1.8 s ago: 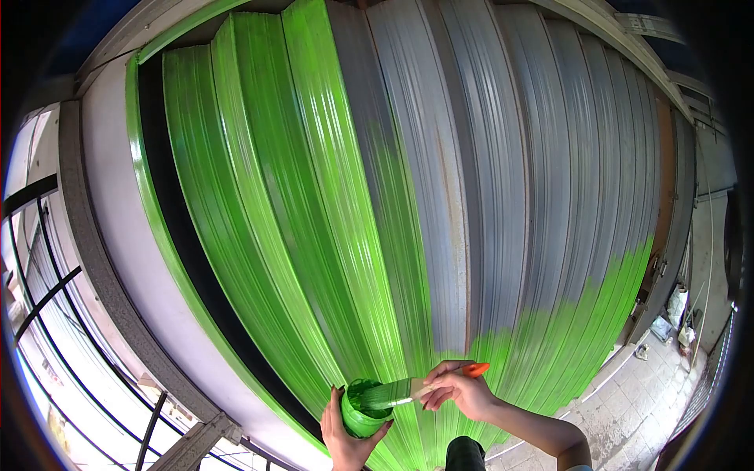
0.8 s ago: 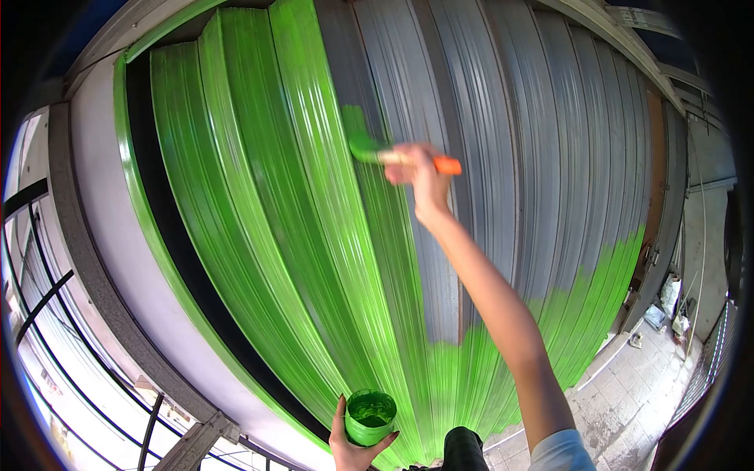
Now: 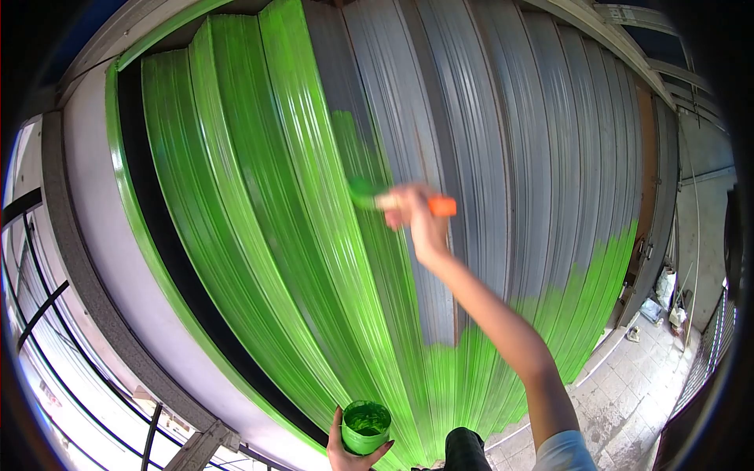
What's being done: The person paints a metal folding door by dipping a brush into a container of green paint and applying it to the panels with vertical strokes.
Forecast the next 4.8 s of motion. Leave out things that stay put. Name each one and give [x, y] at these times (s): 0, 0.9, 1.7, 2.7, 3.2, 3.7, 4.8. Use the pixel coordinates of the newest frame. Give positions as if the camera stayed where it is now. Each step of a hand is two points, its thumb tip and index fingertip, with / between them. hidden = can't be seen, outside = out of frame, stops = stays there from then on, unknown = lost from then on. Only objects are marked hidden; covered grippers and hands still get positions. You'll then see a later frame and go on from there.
green plastic paint container: [365, 427] [366, 426] [357, 412] [307, 207] [298, 160] [296, 182] [288, 218]
paintbrush with orange-tipped handle: [399, 201] [399, 161] [391, 126] [401, 126] [404, 142] [395, 66] [402, 143]
left hand: [389, 445]/[342, 411] [389, 444]/[343, 411] [379, 435]/[334, 403] [314, 212]/[269, 191] [292, 134]/[279, 132] [291, 161]/[267, 155] [278, 208]/[258, 192]
right hand: [405, 189]/[395, 197] [398, 142]/[391, 154] [396, 105]/[386, 117] [403, 111]/[399, 122] [409, 126]/[401, 137] [394, 62]/[387, 70] [407, 131]/[398, 137]

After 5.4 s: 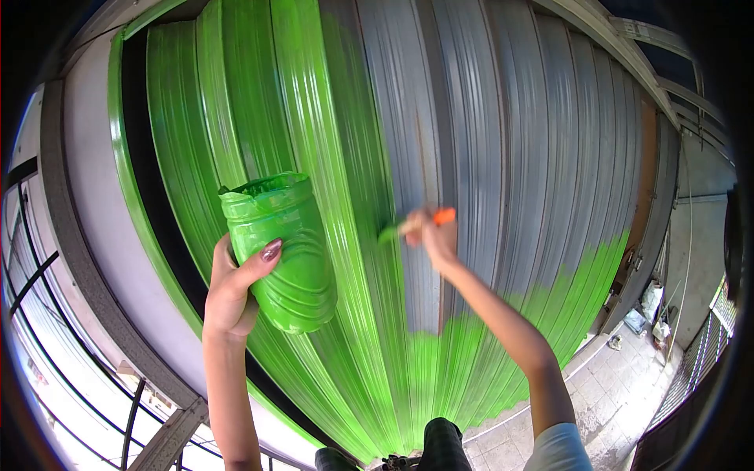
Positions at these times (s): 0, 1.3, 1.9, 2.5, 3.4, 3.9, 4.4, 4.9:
green plastic paint container: [283, 252] [333, 397] [342, 404] [346, 407] [346, 316] [311, 195] [280, 186] [281, 192]
paintbrush with orange-tipped handle: [415, 225] [418, 359] [377, 388] [366, 389] [400, 260] [386, 68] outside outside
left hand: [273, 247]/[265, 219] [350, 420]/[305, 367] [347, 427]/[317, 377] [349, 429]/[322, 380] [370, 344]/[320, 286] [333, 188]/[312, 165] [299, 184]/[282, 160] [299, 191]/[283, 164]
right hand: [419, 213]/[412, 220] [430, 341]/[422, 355] [361, 386]/[373, 396] [347, 391]/[365, 397] [407, 237]/[396, 258] [409, 51]/[394, 59] outside outside

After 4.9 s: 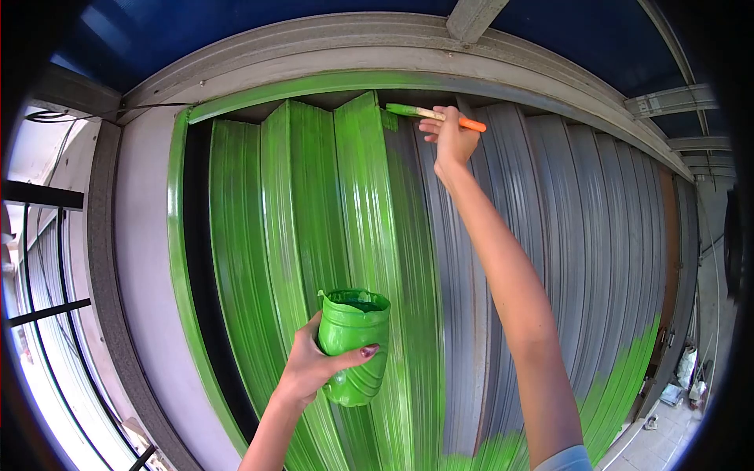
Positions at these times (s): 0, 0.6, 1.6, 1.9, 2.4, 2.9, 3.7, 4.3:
green plastic paint container: [353, 346] [359, 356] [355, 372] [358, 367] [365, 352] [373, 335] [370, 345] [365, 353]
paintbrush with orange-tipped handle: [434, 115] [436, 169] [439, 175] [432, 95] [452, 142] [442, 126] [423, 148] [424, 129]
left hand: [374, 352]/[353, 316] [379, 364]/[361, 326] [374, 383]/[357, 341] [378, 379]/[360, 339] unknown
right hand: [445, 110]/[432, 112] [446, 158]/[434, 162] [445, 154]/[434, 165] [442, 90]/[431, 95] [465, 133]/[454, 138] [450, 119]/[440, 123] [419, 151]/[418, 149] [415, 122]/[417, 125]

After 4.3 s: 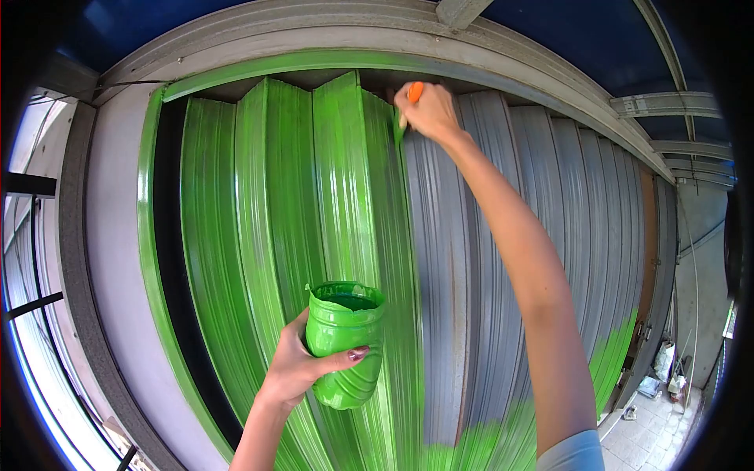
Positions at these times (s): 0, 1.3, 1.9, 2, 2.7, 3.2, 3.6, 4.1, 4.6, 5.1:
green plastic paint container: [344, 343] [346, 358] [345, 359] [343, 358] [356, 382] [347, 378] [347, 379] [352, 387] [353, 398] [342, 394]
paintbrush with orange-tipped handle: [406, 111] [424, 112] [425, 106] [423, 97] [446, 257] [432, 124] [438, 212] [437, 108] [437, 262] [421, 133]
left hand: [366, 356]/[346, 312] [368, 373]/[347, 326] [366, 374]/[348, 328] [364, 374]/[345, 327] [375, 401]/[356, 347] [370, 398]/[347, 344] [368, 398]/[349, 349] [374, 408]/[352, 352] [373, 421]/[352, 364] [364, 417]/[343, 361]
right hand: [398, 103]/[400, 107] [436, 105]/[424, 108] [435, 96]/[425, 103] [437, 86]/[424, 91] [460, 238]/[445, 245] [444, 118]/[433, 122] [450, 201]/[437, 208] [449, 105]/[436, 110] [446, 247]/[436, 257] [428, 123]/[421, 128]

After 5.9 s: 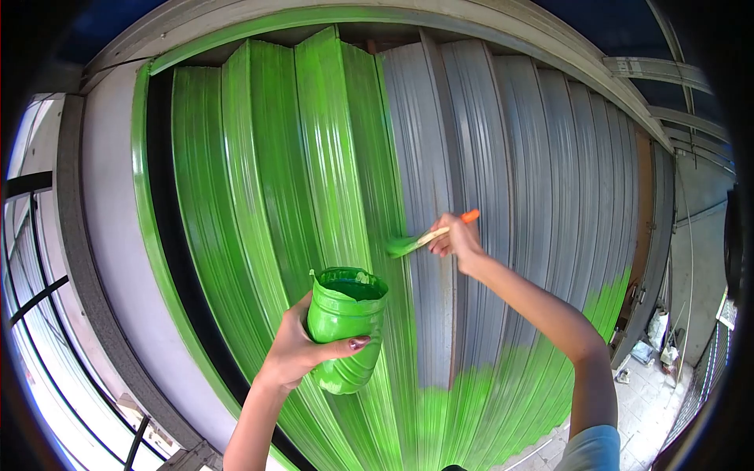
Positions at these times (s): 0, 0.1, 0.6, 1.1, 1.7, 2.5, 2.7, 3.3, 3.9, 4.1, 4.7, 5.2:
green plastic paint container: [346, 329] [346, 329] [338, 324] [334, 336] [342, 345] [345, 375] [347, 389] [358, 458] [365, 469] [364, 470] [356, 470] [358, 470]
paintbrush with orange-tipped handle: [431, 235] [430, 227] [394, 40] [399, 167] [396, 190] [414, 322] [418, 367] [435, 291] [423, 431] [425, 447] [422, 451] [402, 452]
left hand: [364, 346]/[348, 297] [365, 348]/[348, 297] [356, 344]/[339, 292] [353, 355]/[337, 303] [362, 366]/[343, 313] [360, 392]/[343, 352] [362, 410]/[344, 368] outside/[346, 438] outside/[339, 452] outside/[339, 451] outside/[334, 450] outside/[338, 450]
right hand: [437, 223]/[431, 231] [435, 204]/[430, 214] [403, 31]/[392, 38] [409, 155]/[396, 165] [398, 174]/[396, 185] [422, 323]/[414, 328] [424, 368]/[417, 372] [441, 307]/[443, 285] [448, 422]/[440, 428] [449, 439]/[441, 445] [438, 444]/[435, 447] [397, 454]/[396, 452]

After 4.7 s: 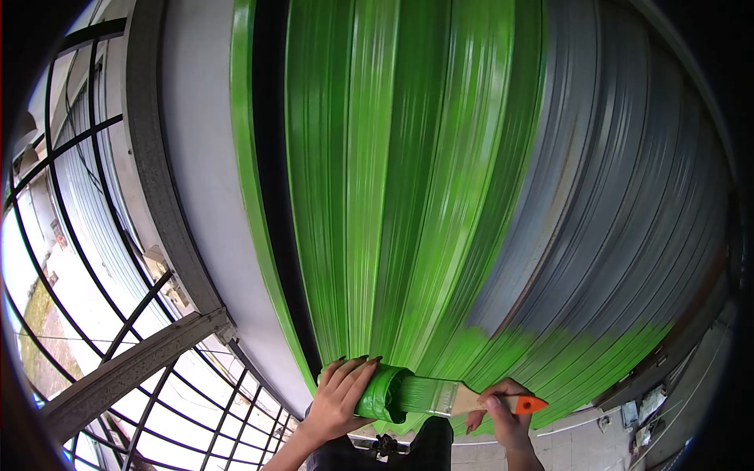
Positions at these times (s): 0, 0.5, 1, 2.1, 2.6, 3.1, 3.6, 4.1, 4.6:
green plastic paint container: [382, 393] [383, 395] [384, 398] [400, 394] [437, 382] [443, 370] [447, 359] [447, 351] [415, 376]
paintbrush with orange-tipped handle: [465, 399] [445, 392] [422, 390] [453, 400] [486, 383] [491, 375] [505, 357] [507, 361] [481, 349]
left hand: [378, 415]/[370, 362] [374, 414]/[375, 364] [372, 420]/[377, 366] [404, 417]/[388, 366] [439, 401]/[421, 353] [448, 389]/[428, 343] [453, 385]/[429, 334] [453, 374]/[426, 325] [428, 400]/[398, 351]
right hand: [487, 399]/[480, 400] [441, 393]/[437, 389] [403, 400]/[415, 389] [439, 413]/[439, 391] [481, 392]/[481, 374] [489, 385]/[485, 365] [496, 373]/[487, 352] [500, 377]/[501, 350] [478, 358]/[479, 345]

